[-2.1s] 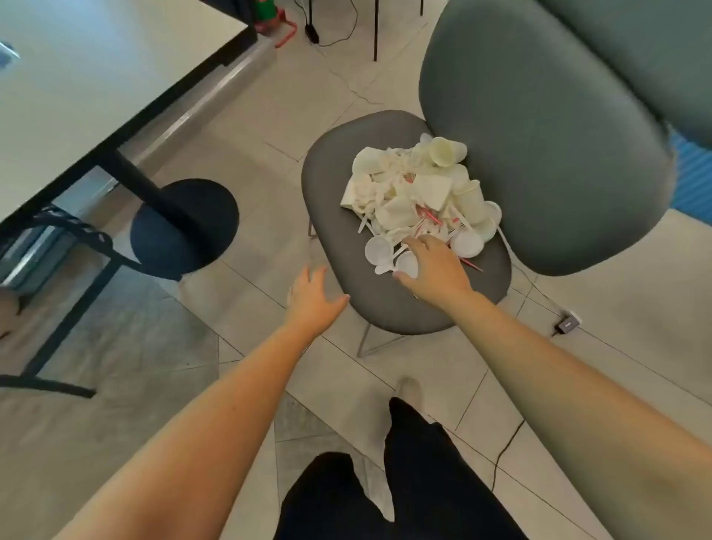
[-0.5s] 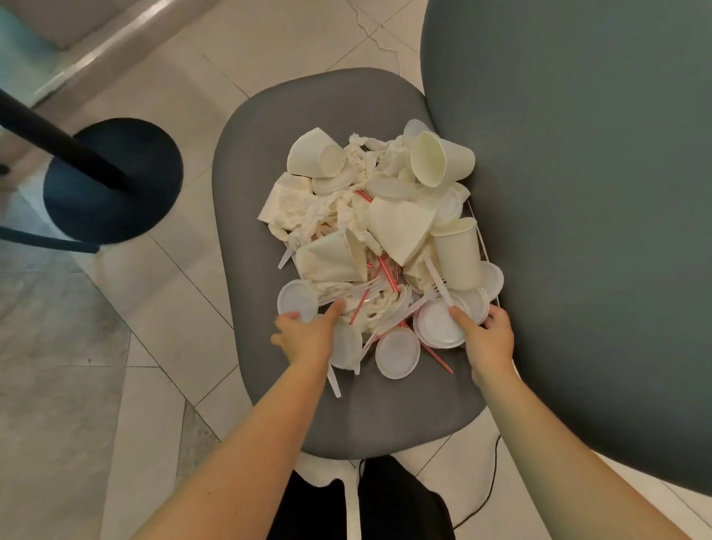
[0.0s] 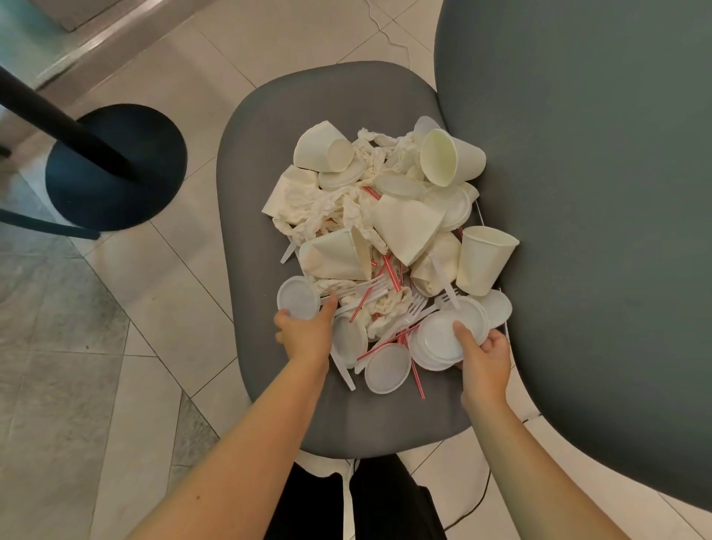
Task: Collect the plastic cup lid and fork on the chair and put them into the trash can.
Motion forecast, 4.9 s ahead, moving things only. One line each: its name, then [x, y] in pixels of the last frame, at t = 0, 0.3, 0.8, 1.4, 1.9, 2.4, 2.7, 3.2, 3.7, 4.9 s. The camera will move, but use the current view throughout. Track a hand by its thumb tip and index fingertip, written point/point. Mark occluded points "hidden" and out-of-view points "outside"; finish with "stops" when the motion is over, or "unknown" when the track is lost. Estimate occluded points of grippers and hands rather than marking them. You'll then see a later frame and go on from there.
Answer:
bunch of plastic cup lids and forks: [395, 332] [392, 331] [395, 334] [407, 332] [415, 316] [413, 320] [416, 318] [422, 314] [414, 323] [386, 346]
left hand: [335, 295]/[287, 310] [335, 296]/[289, 297] [313, 287]/[271, 275] [320, 302]/[291, 281] [341, 313]/[315, 293] [364, 316]/[342, 291] [366, 300]/[343, 280] [385, 290]/[356, 264] [345, 311]/[341, 293] [380, 327]/[367, 325]
right hand: [456, 323]/[474, 322] [446, 313]/[470, 301] [434, 325]/[459, 311] [450, 328]/[479, 313] [469, 293]/[490, 288] [468, 307]/[488, 304] [474, 309]/[492, 303] [467, 312]/[489, 304] [466, 315]/[486, 308] [396, 330]/[407, 319]

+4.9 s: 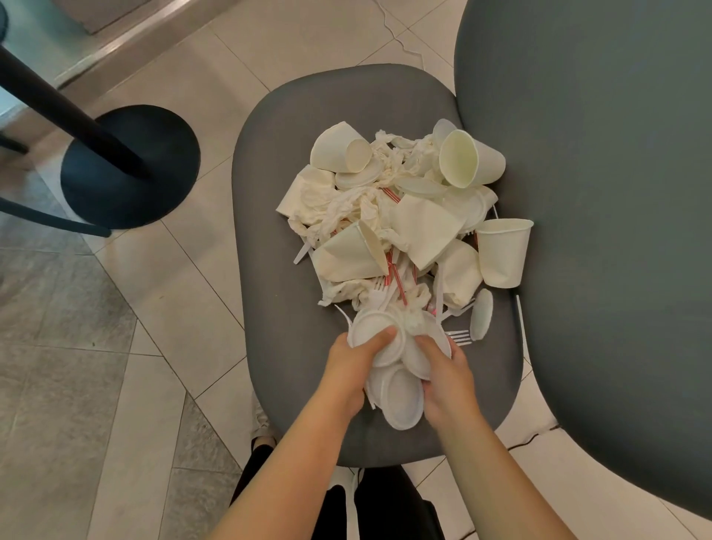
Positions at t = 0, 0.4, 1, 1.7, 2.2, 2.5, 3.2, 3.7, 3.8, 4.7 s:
bunch of plastic cup lids and forks: [399, 351] [407, 349] [428, 333] [439, 329] [471, 248] [459, 137] outside outside outside outside
left hand: [395, 331]/[380, 329] [411, 336]/[395, 330] [432, 327]/[413, 321] [451, 346]/[423, 333] [501, 265]/[448, 248] [490, 128]/[461, 99] unknown
right hand: [411, 335]/[421, 324] [419, 331]/[433, 324] [449, 314]/[466, 305] [472, 330]/[492, 321] [543, 240]/[585, 220] [552, 68]/[591, 53] unknown

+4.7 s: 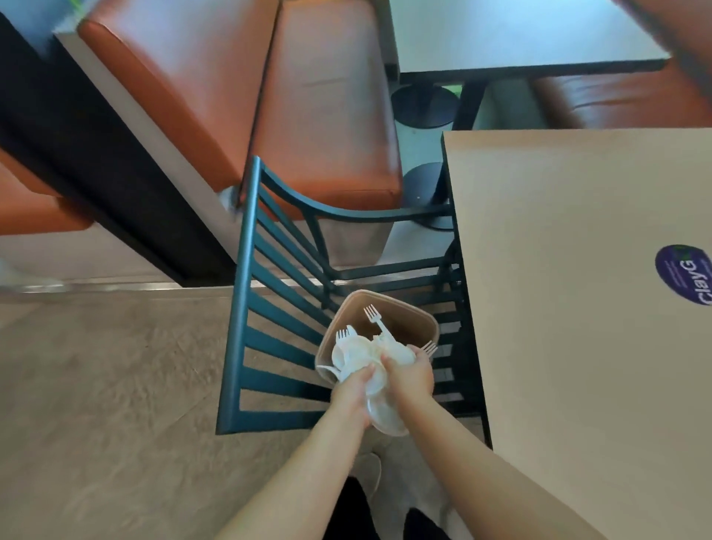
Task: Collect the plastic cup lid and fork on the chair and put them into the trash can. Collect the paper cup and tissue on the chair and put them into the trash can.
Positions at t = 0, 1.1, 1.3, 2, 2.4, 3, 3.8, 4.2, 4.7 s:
small beige trash can: [380, 336] [375, 347] [375, 350] [374, 352] [374, 352] hidden hidden hidden hidden
left hand: [379, 367]/[369, 369] [371, 384]/[367, 374] [364, 398]/[354, 390] [420, 378]/[420, 367] outside outside outside outside outside
right hand: [384, 354]/[401, 346] [424, 367]/[433, 356] [407, 399]/[416, 395] [442, 374]/[452, 351] outside outside unknown

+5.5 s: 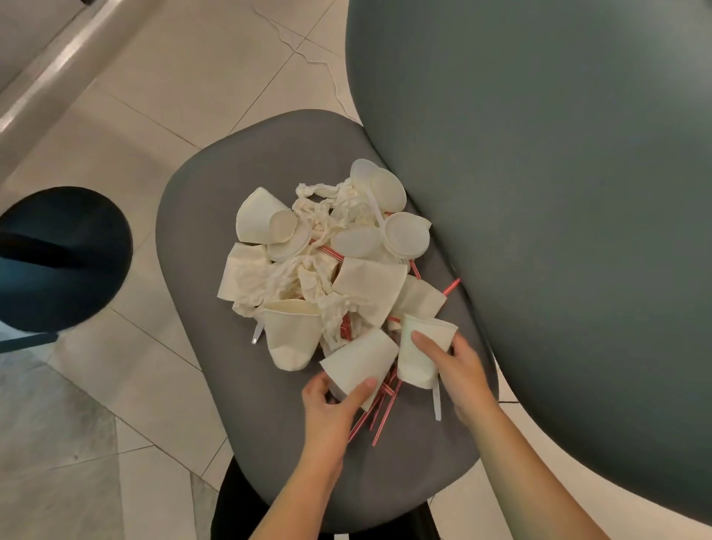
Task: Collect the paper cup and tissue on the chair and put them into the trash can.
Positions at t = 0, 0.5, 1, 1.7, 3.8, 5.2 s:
white paper cup with greenish inside: [359, 363] [359, 349] [357, 351] [363, 347] [357, 348] hidden
white paper cup: [424, 351] [411, 356] [407, 372] [420, 380] [429, 383] hidden
crumpled white tissue: [334, 312] [334, 312] [334, 312] [334, 312] [311, 316] hidden
left hand: [377, 384]/[347, 363] [383, 370]/[354, 344] [385, 379]/[365, 357] [379, 371]/[359, 342] [384, 373]/[354, 325] unknown
right hand: [413, 337]/[421, 325] [400, 346]/[404, 329] [399, 363]/[397, 347] [405, 369]/[407, 357] [411, 371]/[421, 349] unknown

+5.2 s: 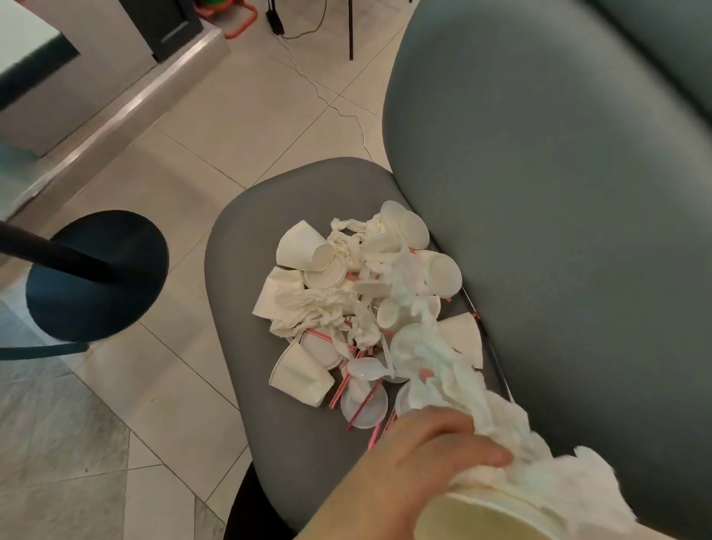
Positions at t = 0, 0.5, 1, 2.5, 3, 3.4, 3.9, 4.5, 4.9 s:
white paper cup with greenish inside: hidden [472, 451] [377, 388] hidden hidden hidden outside outside outside
white paper cup: hidden hidden [465, 337] outside outside outside outside outside hidden
crumpled white tissue: hidden [527, 408] [427, 314] outside hidden outside outside outside hidden

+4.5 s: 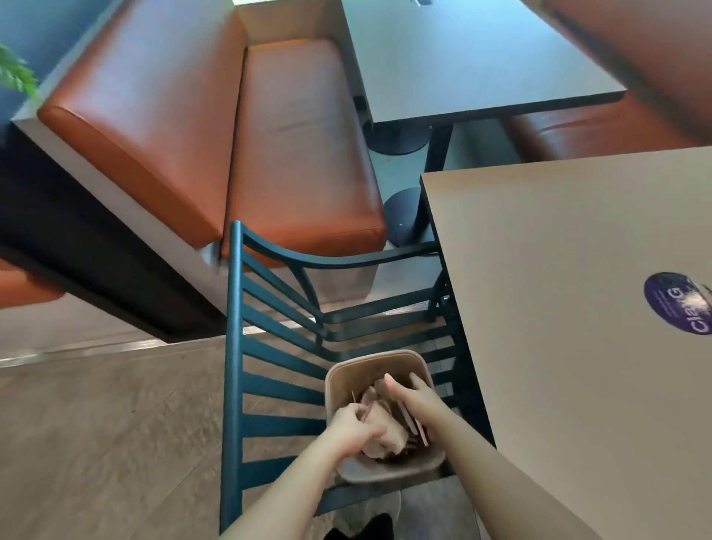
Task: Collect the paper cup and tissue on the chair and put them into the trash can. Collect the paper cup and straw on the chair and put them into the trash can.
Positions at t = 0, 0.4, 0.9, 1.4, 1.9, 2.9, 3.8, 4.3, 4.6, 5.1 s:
white paper cup with greenish inside: [383, 429] [396, 458] hidden hidden hidden hidden hidden hidden hidden hidden
left hand: [386, 426]/[365, 403] [411, 387]/[413, 373] outside outside outside outside outside outside outside outside
right hand: [384, 378]/[407, 371] [439, 383]/[437, 371] outside unknown

